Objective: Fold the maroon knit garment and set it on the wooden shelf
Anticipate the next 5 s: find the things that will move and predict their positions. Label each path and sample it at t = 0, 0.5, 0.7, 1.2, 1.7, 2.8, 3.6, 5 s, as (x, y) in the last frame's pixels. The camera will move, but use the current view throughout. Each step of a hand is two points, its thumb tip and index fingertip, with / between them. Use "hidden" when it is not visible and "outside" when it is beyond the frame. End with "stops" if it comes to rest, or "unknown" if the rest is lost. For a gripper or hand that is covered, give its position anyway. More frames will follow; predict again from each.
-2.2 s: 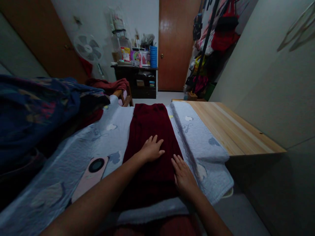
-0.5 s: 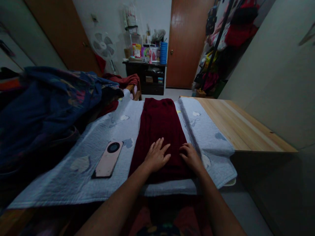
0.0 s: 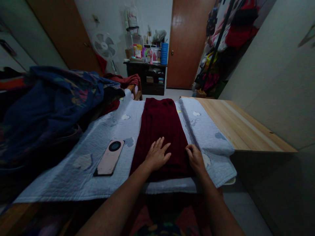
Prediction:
right hand: (187, 148)/(186, 150) (195, 155)/(196, 162) (197, 162)/(195, 156) (169, 153)/(168, 144) (177, 159)/(175, 150) (164, 150)/(162, 142) (161, 153)/(160, 144) (159, 167)/(156, 155)

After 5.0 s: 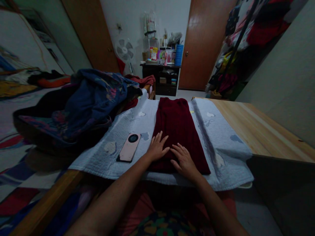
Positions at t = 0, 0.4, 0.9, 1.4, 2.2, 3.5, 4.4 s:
left hand: (168, 148)/(168, 137) (167, 154)/(174, 148) (171, 165)/(177, 158) (174, 179)/(177, 158) (174, 164)/(177, 157) (171, 162)/(175, 155) (172, 141)/(175, 141)
right hand: (172, 161)/(170, 150) (175, 167)/(174, 155) (185, 171)/(176, 156) (185, 169)/(176, 156) (186, 174)/(176, 154) (180, 165)/(175, 150) (180, 163)/(175, 151)

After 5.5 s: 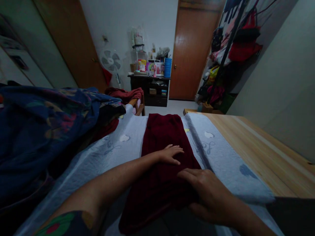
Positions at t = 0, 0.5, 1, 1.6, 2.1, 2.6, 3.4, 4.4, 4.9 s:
maroon knit garment: (165, 161) (164, 144) (173, 126) (168, 127) (165, 128) (164, 124) (165, 126) stops
right hand: (192, 205)/(178, 184) (191, 156)/(180, 146) (178, 110)/(172, 105) (170, 110)/(170, 108) (167, 115)/(167, 114) (167, 109)/(166, 107) (161, 119)/(164, 116) unknown

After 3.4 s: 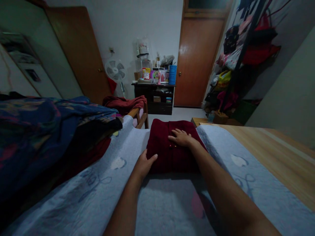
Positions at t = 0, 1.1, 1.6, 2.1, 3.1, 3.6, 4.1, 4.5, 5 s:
maroon knit garment: (174, 146) (176, 146) (175, 146) (180, 150) outside outside outside outside outside
left hand: (158, 154)/(155, 147) (157, 143)/(150, 141) (160, 136)/(161, 139) (160, 141)/(164, 142) outside outside outside outside/(174, 194) outside/(182, 216)

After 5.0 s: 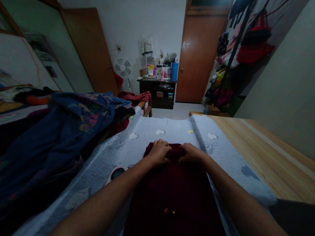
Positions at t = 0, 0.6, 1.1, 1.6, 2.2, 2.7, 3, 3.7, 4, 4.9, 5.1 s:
left hand: (170, 161)/(170, 153) (167, 165)/(168, 156) (169, 165)/(170, 156) (170, 162)/(173, 154) (167, 152)/(168, 148) (167, 152)/(168, 145) (174, 159)/(173, 151) (176, 170)/(175, 157) (171, 166)/(174, 157) (146, 180)/(142, 158) (141, 204)/(137, 178)
right hand: (181, 162)/(179, 152) (180, 162)/(178, 154) (179, 159)/(178, 160) (181, 161)/(177, 153) (180, 152)/(175, 148) (179, 153)/(176, 146) (180, 150)/(180, 140) unknown

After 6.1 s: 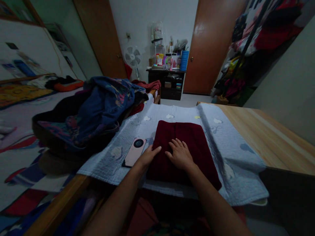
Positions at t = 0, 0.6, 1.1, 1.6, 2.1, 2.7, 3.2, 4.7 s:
left hand: (162, 149)/(162, 146) (158, 146)/(157, 142) (189, 153)/(185, 140) (190, 156)/(183, 143) unknown
right hand: (166, 152)/(169, 143) (165, 153)/(168, 143) (185, 134)/(182, 127) (181, 132)/(183, 125) (186, 135)/(189, 128) (185, 146)/(184, 139) (184, 146)/(184, 139) (178, 171)/(185, 150)

